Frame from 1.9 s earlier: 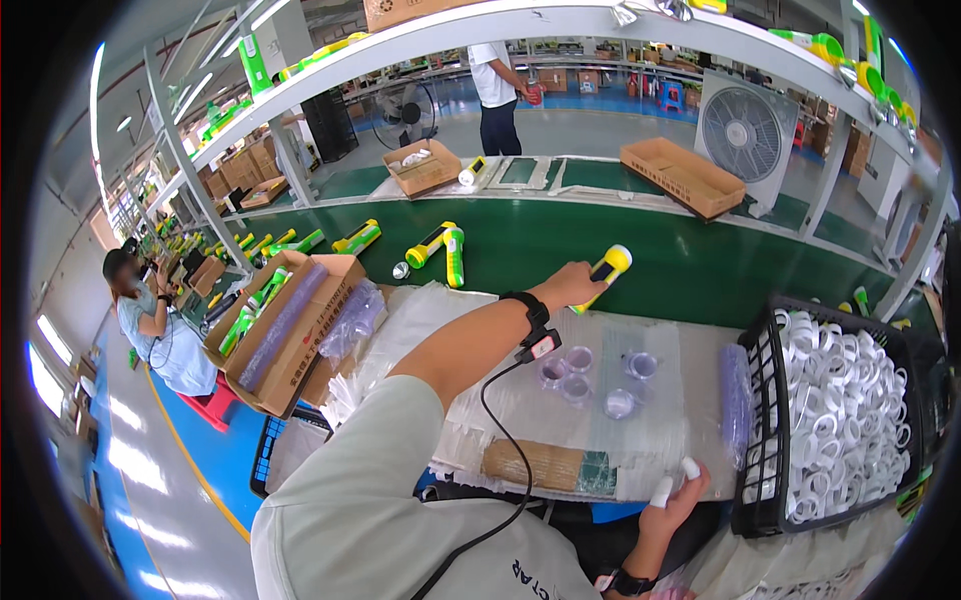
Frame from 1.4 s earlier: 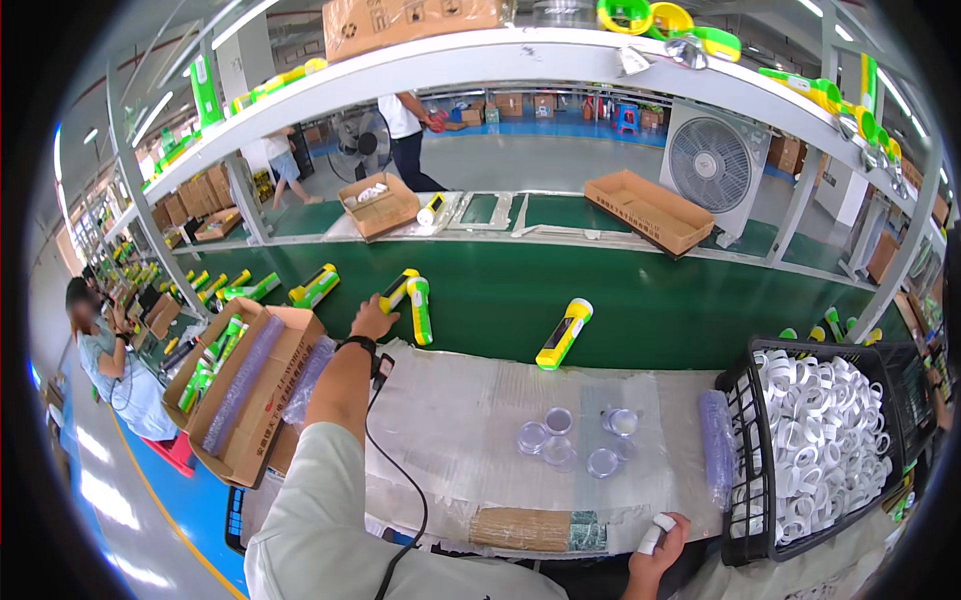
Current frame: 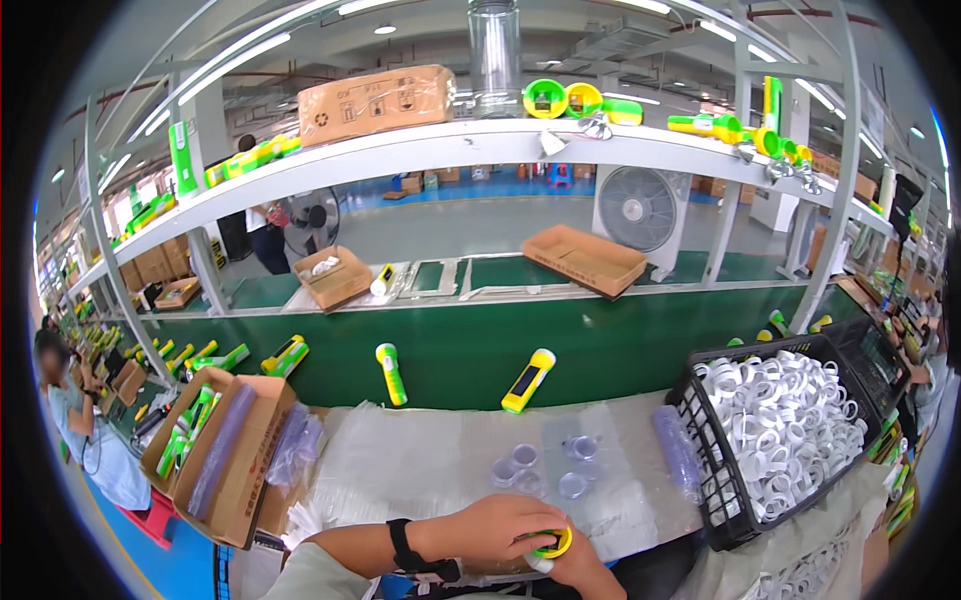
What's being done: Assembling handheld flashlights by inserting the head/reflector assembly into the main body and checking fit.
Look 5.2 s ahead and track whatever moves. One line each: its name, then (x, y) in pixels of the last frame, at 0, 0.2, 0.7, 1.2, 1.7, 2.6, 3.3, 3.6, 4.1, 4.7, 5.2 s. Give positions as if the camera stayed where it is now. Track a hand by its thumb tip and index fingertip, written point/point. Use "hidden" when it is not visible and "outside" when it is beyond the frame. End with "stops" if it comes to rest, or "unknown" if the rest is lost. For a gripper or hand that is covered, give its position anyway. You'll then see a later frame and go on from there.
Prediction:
yellow and green flashlight: (551, 543) (554, 538) (562, 536) (571, 534) (569, 531) (573, 539) (578, 527) (566, 518) (562, 518) (563, 520) (570, 520)
clear plastic lens: hidden hidden hidden hidden (618, 461) (579, 536) (556, 524) (551, 518) (566, 520) (566, 522) (578, 523)
white plastic ring: hidden hidden hidden hidden hidden hidden hidden hidden (627, 515) (631, 504) (651, 514)
left hand: (550, 546)/(563, 528) (561, 549)/(574, 525) (586, 565)/(584, 550) (576, 549)/(593, 528) (574, 551)/(594, 521) (575, 573)/(596, 521) (550, 552)/(564, 505) (549, 548)/(560, 500) (557, 554)/(571, 500) (562, 564)/(578, 486) (578, 548)/(582, 472)
right hand: (524, 554)/(538, 521) (522, 547)/(531, 517) (557, 554)/(548, 530) (591, 468)/(607, 455) (611, 467)/(620, 459) (582, 530)/(592, 480) (797, 483)/(790, 472) (805, 464)/(797, 451) (641, 522)/(641, 489) (620, 526)/(628, 490) (643, 531)/(654, 488)

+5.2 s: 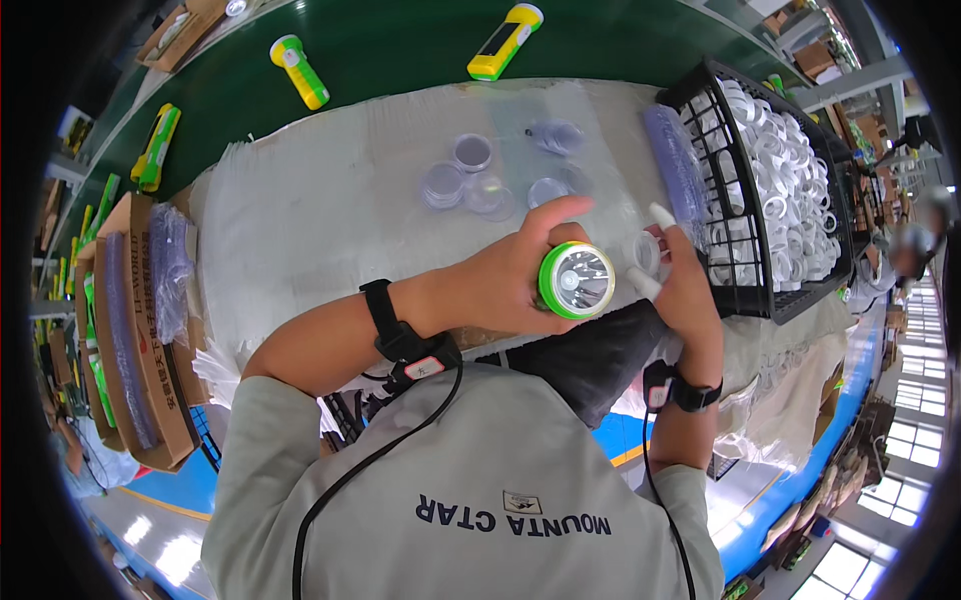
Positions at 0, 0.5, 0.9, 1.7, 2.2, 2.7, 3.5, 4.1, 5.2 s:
yellow and green flashlight: (574, 280) (586, 281) (595, 281) (626, 247) (620, 285) (627, 251) (634, 336) (461, 132) (513, 79)
white plastic ring: (647, 253) (608, 278) (619, 290) (664, 246) (659, 273) (660, 249) (689, 322) (496, 116) (518, 39)
left hand: (575, 315)/(588, 196) (575, 321)/(591, 195) (555, 311)/(596, 294) (583, 305)/(610, 272) (576, 327)/(617, 295) (583, 311)/(627, 279) (578, 390)/(612, 345) (436, 173)/(423, 118) (184, 155)/(166, 129)
right hand: (635, 274)/(651, 217) (597, 328)/(592, 190) (598, 319)/(590, 216) (591, 283)/(646, 242) (597, 320)/(632, 263) (583, 269)/(629, 240) (647, 381)/(622, 336) (650, 290)/(660, 235) (659, 279)/(672, 249)

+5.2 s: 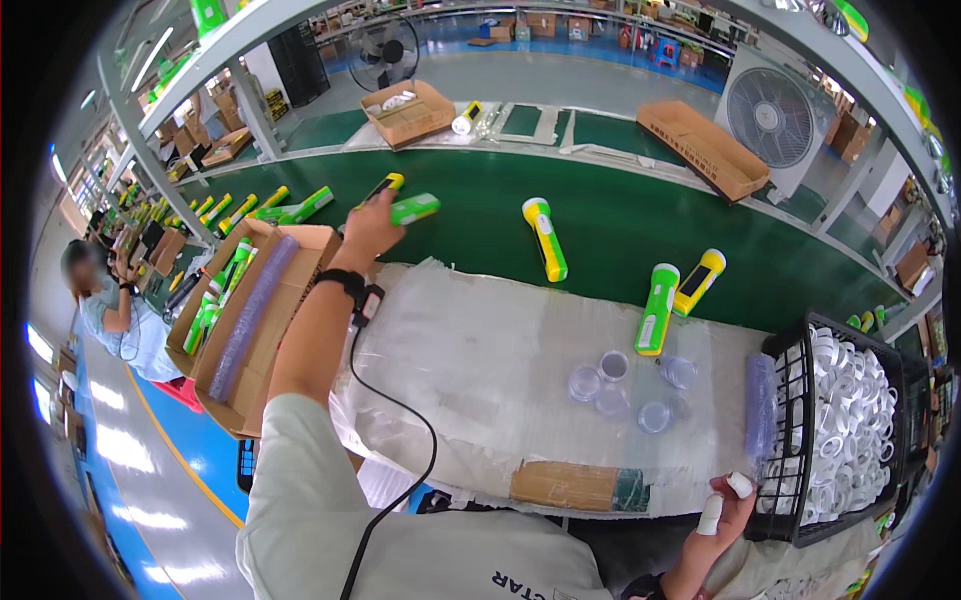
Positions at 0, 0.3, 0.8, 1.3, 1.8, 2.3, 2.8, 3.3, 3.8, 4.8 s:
yellow and green flashlight: (656, 309) (656, 309) (656, 309) (656, 309) (656, 309) (656, 309) (656, 309) (652, 292) (655, 281) (655, 281)
yellow and green flashlight: (411, 210) (574, 408) (615, 469) (630, 468) (622, 492) (626, 495) (630, 512) (641, 507) (649, 475) (642, 480)
white plastic ring: (665, 270) (665, 270) (665, 270) (665, 270) (665, 270) (665, 270) (665, 270) (683, 276) (685, 268) (685, 268)
clear plastic lens: hidden hidden hidden hidden hidden (695, 408) (692, 439) (686, 476) (675, 522) (664, 513)
left hand: (402, 229)/(397, 196) (555, 412)/(586, 345) (576, 454)/(619, 438) (615, 494)/(646, 459) (635, 515)/(666, 509) (633, 523)/(668, 499) (630, 529)/(671, 504) (637, 524)/(676, 499) (645, 515)/(681, 461) (633, 513)/(679, 467)
right hand: (713, 497)/(732, 477) (589, 439)/(622, 383) (582, 472)/(605, 441) (577, 475)/(606, 443) (685, 413)/(703, 396) (695, 413)/(696, 396) (666, 374)/(666, 355) (660, 345)/(662, 316) (686, 510)/(703, 456) (670, 518)/(670, 504)

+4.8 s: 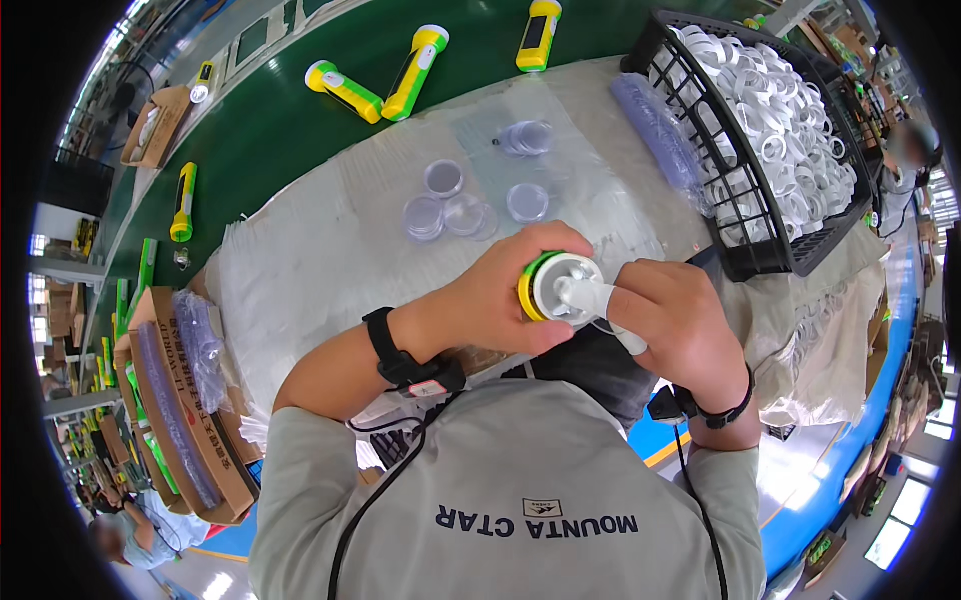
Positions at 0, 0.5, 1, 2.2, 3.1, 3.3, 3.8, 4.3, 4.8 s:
yellow and green flashlight: (557, 288) (547, 283) (542, 280) (554, 293) (536, 287) (530, 282) (553, 278) (561, 279) (562, 270)
clear plastic lens: (607, 318) (606, 320) (606, 324) (560, 293) (534, 288) (528, 281) (561, 277) (569, 278) (575, 267)
white plastic ring: hidden hidden hidden hidden hidden hidden (804, 155) (600, 221) (593, 279)
left hand: (567, 340)/(582, 253) (560, 334)/(569, 248) (560, 331)/(566, 244) (580, 331)/(577, 247) (555, 335)/(557, 257) (549, 327)/(546, 243) (565, 332)/(572, 241) (577, 319)/(560, 198) (582, 319)/(550, 180)
right hand: (620, 318)/(604, 305) (622, 331)/(593, 293) (621, 323)/(586, 285) (562, 273)/(563, 158) (798, 185)/(783, 161) (768, 201)/(759, 184) (817, 141)/(799, 82) (620, 222)/(608, 186) (569, 326)/(627, 123)

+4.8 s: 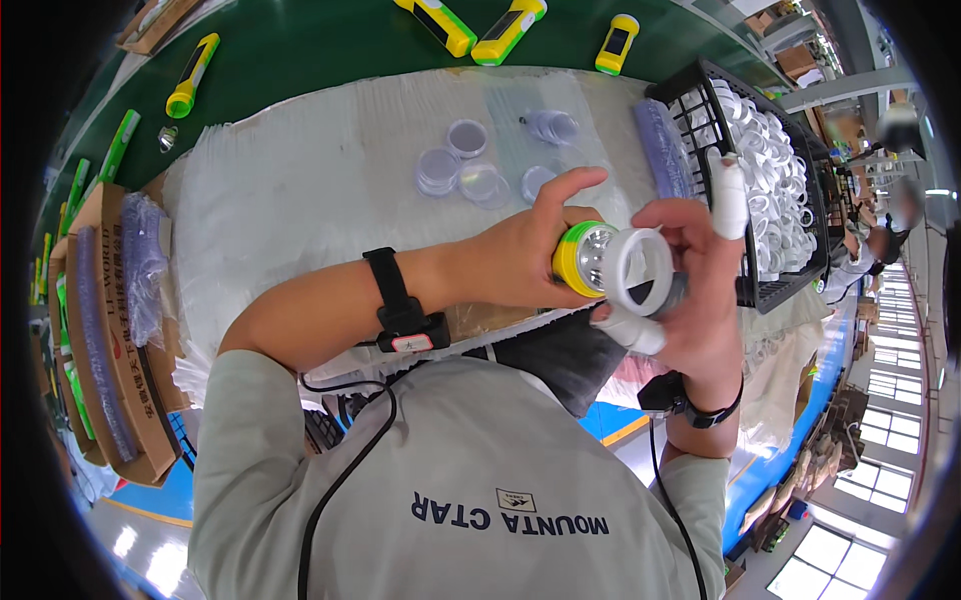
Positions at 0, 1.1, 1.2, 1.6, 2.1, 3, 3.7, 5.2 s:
yellow and green flashlight: (586, 258) (599, 278) (599, 279) (628, 268) (639, 270) (605, 265) (627, 337) (476, 4)
yellow and green flashlight: (192, 75) (192, 75) (192, 75) (192, 75) (192, 75) (192, 75) (192, 75) (381, 137)
silver reflector cup: (167, 138) (167, 138) (167, 138) (167, 138) (167, 138) (167, 138) (167, 138) (290, 147)
white plastic ring: (640, 271) (623, 281) (621, 280) (650, 265) (656, 266) (632, 259) (690, 328) outside
left hand: (587, 308)/(603, 174) (564, 292)/(614, 276) (567, 301)/(615, 277) (588, 303)/(628, 274) (590, 298)/(635, 267) (578, 294)/(622, 274) (581, 390)/(598, 338) (371, 187)/(387, 61)
right hand: (593, 311)/(713, 156) (601, 298)/(637, 178) (613, 310)/(638, 175) (613, 308)/(613, 186) (609, 311)/(626, 184) (562, 280)/(667, 168) (728, 393)/(748, 238) (489, 273)/(551, 173)

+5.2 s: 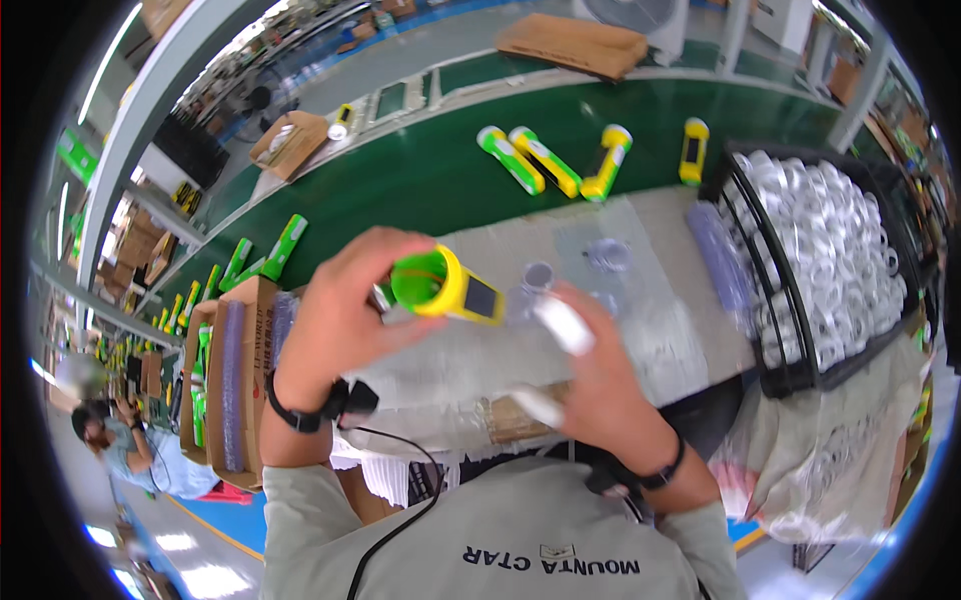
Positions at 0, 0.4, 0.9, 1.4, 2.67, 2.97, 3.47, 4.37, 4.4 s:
yellow and green flashlight: (447, 286) (503, 385) (537, 358) (527, 379) (587, 381) (580, 374) (548, 378) (587, 377) (586, 377)
silver reflector cup: (381, 297) (531, 354) hidden hidden (591, 381) (583, 372) (551, 377) (586, 376) (585, 376)
clear plastic lens: hidden hidden hidden hidden (649, 333) (579, 370) (554, 376) (582, 375) (581, 375)
white plastic ring: hidden hidden hidden hidden hidden hidden hidden (715, 374) (685, 364)
left hand: (434, 320)/(427, 247) (502, 393)/(552, 371) (553, 403)/(586, 362) (542, 425)/(559, 335) (584, 420)/(600, 350) (584, 417)/(593, 344) (566, 422)/(571, 353) (587, 428)/(588, 347) (588, 429)/(591, 347)
right hand: (527, 379)/(544, 304) (521, 410)/(517, 346) (530, 408)/(520, 356) (531, 412)/(531, 341) (637, 363)/(637, 314) (581, 424)/(581, 368) (780, 369)/(787, 334) (737, 379)/(742, 315) (690, 393)/(700, 324)

